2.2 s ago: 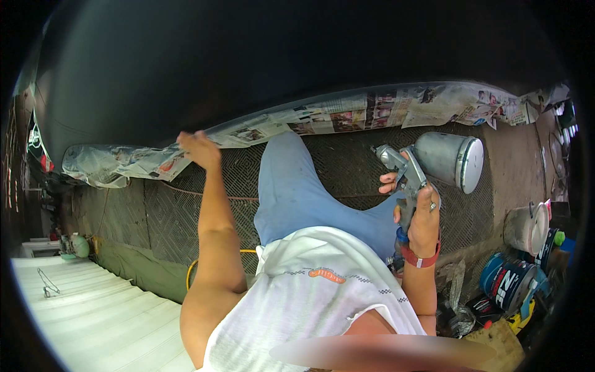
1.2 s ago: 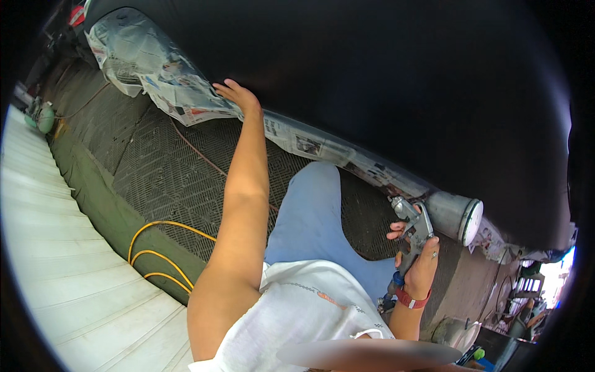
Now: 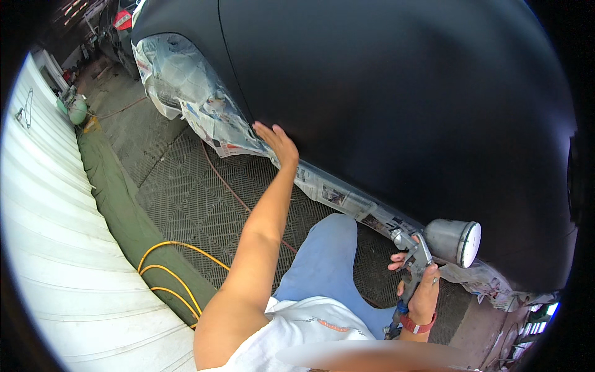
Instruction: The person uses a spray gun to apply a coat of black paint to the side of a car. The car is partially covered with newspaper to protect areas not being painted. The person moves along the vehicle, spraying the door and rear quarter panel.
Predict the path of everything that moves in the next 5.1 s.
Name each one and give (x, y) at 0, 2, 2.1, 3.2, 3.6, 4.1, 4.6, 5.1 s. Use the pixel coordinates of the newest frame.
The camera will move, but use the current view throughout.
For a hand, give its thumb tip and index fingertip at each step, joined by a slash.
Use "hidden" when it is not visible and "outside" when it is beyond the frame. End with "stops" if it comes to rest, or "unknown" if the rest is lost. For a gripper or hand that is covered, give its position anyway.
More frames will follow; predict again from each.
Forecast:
metal spray gun with paint cup: (423, 249) outside outside (126, 34) (120, 46) (118, 50) (120, 46) (129, 34)
round silver paint cup lid: (470, 244) outside outside (115, 19) (105, 46) (97, 68) (105, 59) (127, 42)
left hand: (275, 125)/(256, 123) (255, 11)/outside (257, 16)/outside (164, 49)/(175, 36) (152, 64)/(163, 59) (229, 43)/(246, 39) (218, 52)/(230, 60) (166, 51)/(173, 55)
right hand: (438, 265)/(413, 240) outside/(297, 19) outside/(284, 24) (111, 26)/(139, 42) (108, 41)/(131, 50) (112, 41)/(133, 49) (112, 40)/(135, 46) (122, 32)/(136, 31)

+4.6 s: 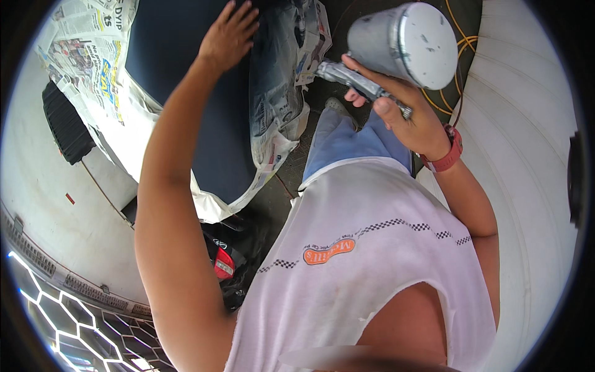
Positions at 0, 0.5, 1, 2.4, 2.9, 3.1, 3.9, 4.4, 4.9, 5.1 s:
metal spray gun with paint cup: (370, 79) (290, 172) (293, 174) (358, 3) outside outside outside outside outside outside
round silver paint cup lid: (429, 46) (316, 142) (316, 149) outside outside outside outside outside outside outside
left hand: (249, 42)/(257, 18) (253, 164)/(257, 145) (246, 144)/(248, 125) (292, 2)/(298, 1) outside outside outside (284, 2)/outside (275, 7)/(282, 1) (285, 1)/outside
right hand: (373, 105)/(347, 63) (292, 193)/(277, 167) (294, 193)/(283, 167) (357, 2)/(351, 4) outside outside outside/(329, 0) outside outside/(308, 1) outside

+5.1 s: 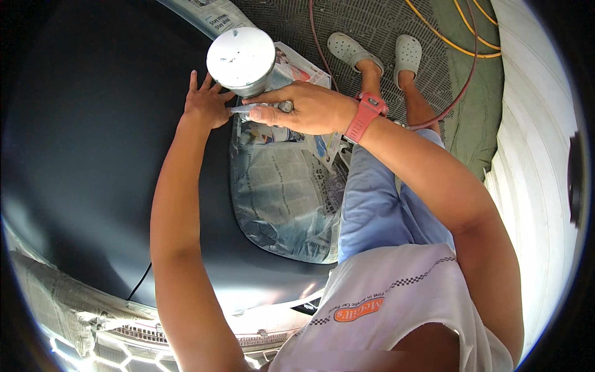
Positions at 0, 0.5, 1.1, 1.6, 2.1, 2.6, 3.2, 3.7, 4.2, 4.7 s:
metal spray gun with paint cup: (253, 105) (295, 84) (283, 129) (368, 234) (326, 352) (353, 351) (313, 341) outside hidden hidden
round silver paint cup lid: (241, 58) (294, 36) (279, 68) (400, 179) (316, 367) outside (311, 365) hidden hidden hidden
left hand: (233, 109)/(232, 91) (236, 84)/(243, 74) (234, 151)/(232, 126) (262, 239)/(249, 214) (260, 246)/(236, 236) (280, 234)/(261, 226) unknown
right hand: (252, 117)/(250, 106) (293, 93)/(287, 84) (287, 150)/(279, 129) (376, 266)/(346, 214) (343, 361)/(311, 340) (364, 356)/(338, 343) (333, 350)/(293, 328) outside/(102, 339) unknown

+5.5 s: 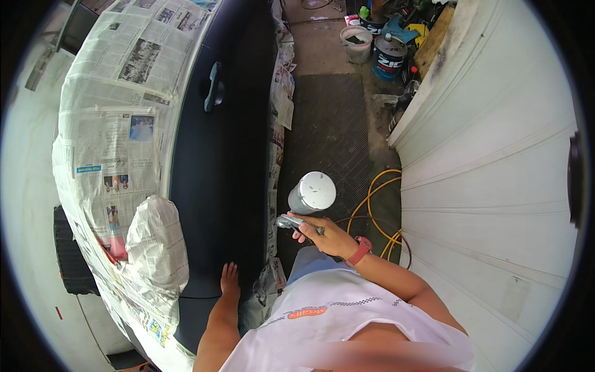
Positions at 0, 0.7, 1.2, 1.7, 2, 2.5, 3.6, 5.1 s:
metal spray gun with paint cup: (297, 214) (322, 237) (305, 258) (281, 299) (273, 319) (284, 334) (313, 271) (319, 254)
round silver paint cup lid: (317, 190) (337, 205) (317, 232) (291, 282) (271, 303) (266, 346) (298, 274) (314, 249)
right hand: (299, 227)/(290, 214) (324, 248)/(313, 233) (305, 271)/(297, 254) (281, 314)/(275, 296) (276, 331)/(269, 313) (282, 347)/(292, 335) (310, 291)/(307, 275) (317, 275)/(316, 254)

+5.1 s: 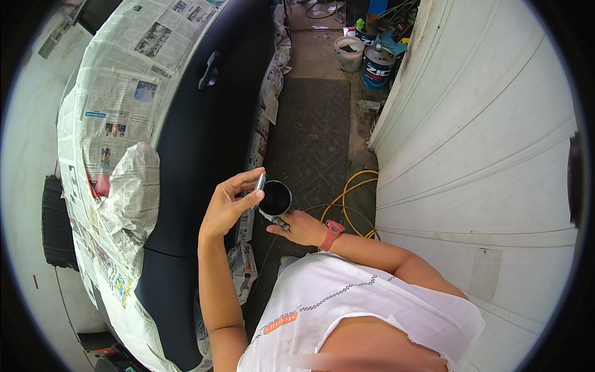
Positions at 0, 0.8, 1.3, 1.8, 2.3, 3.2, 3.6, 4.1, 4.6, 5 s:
metal spray gun with paint cup: (274, 212) (278, 209) (279, 210) (286, 217) (284, 225) stops
round silver paint cup lid: (260, 185) (262, 183) (264, 185) (279, 198) (278, 206) stops
left hand: (265, 195)/(263, 171) (265, 191)/(265, 168) (270, 194)/(267, 170) (291, 211)/(284, 183) (289, 219)/(282, 191) (288, 225)/(280, 198) (288, 225)/(278, 198) (286, 224)/(278, 197) (286, 224)/(283, 197) (287, 222)/(283, 195)
right hand: (270, 230)/(272, 214) (272, 227)/(275, 213) (273, 229)/(275, 215) (278, 230)/(279, 222) (278, 237)/(283, 230) (281, 244)/(284, 237) stops

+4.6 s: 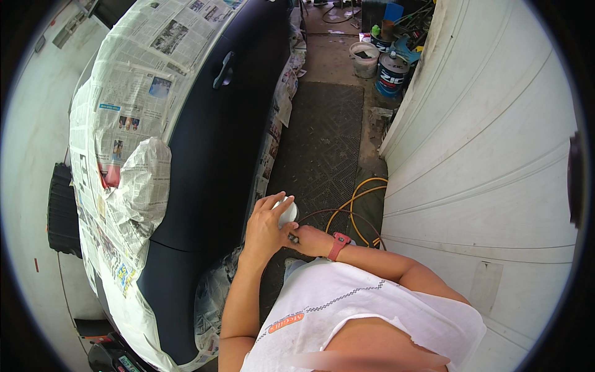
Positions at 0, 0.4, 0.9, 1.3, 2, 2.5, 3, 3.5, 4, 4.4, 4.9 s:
metal spray gun with paint cup: (290, 230) (291, 229) (288, 198) (289, 185) (267, 214) (258, 225) (242, 219) (244, 194) (255, 170) (252, 161) (258, 166)
round silver paint cup lid: (285, 211) (285, 210) (292, 177) (300, 155) (271, 179) (261, 192) (248, 185) (250, 166) (264, 150) (260, 141) (264, 149)
left hand: (293, 225)/(291, 198) (293, 224)/(291, 197) (279, 215)/(265, 201) (321, 223)/(326, 219) (314, 236)/(316, 232) (309, 244)/(312, 237) (213, 252)/(183, 251) (229, 246)/(204, 254) (299, 259)/(299, 262) (292, 185)/(295, 181) (300, 179)/(299, 176)
right hand: (282, 244)/(285, 236) (284, 243)/(287, 237) (282, 212)/(284, 201) (284, 188)/(286, 196) (264, 213)/(270, 222) (256, 227)/(262, 233) (242, 225)/(238, 216) (244, 200)/(242, 193) (255, 180)/(252, 171) (253, 169)/(248, 164) (263, 171)/(254, 170)

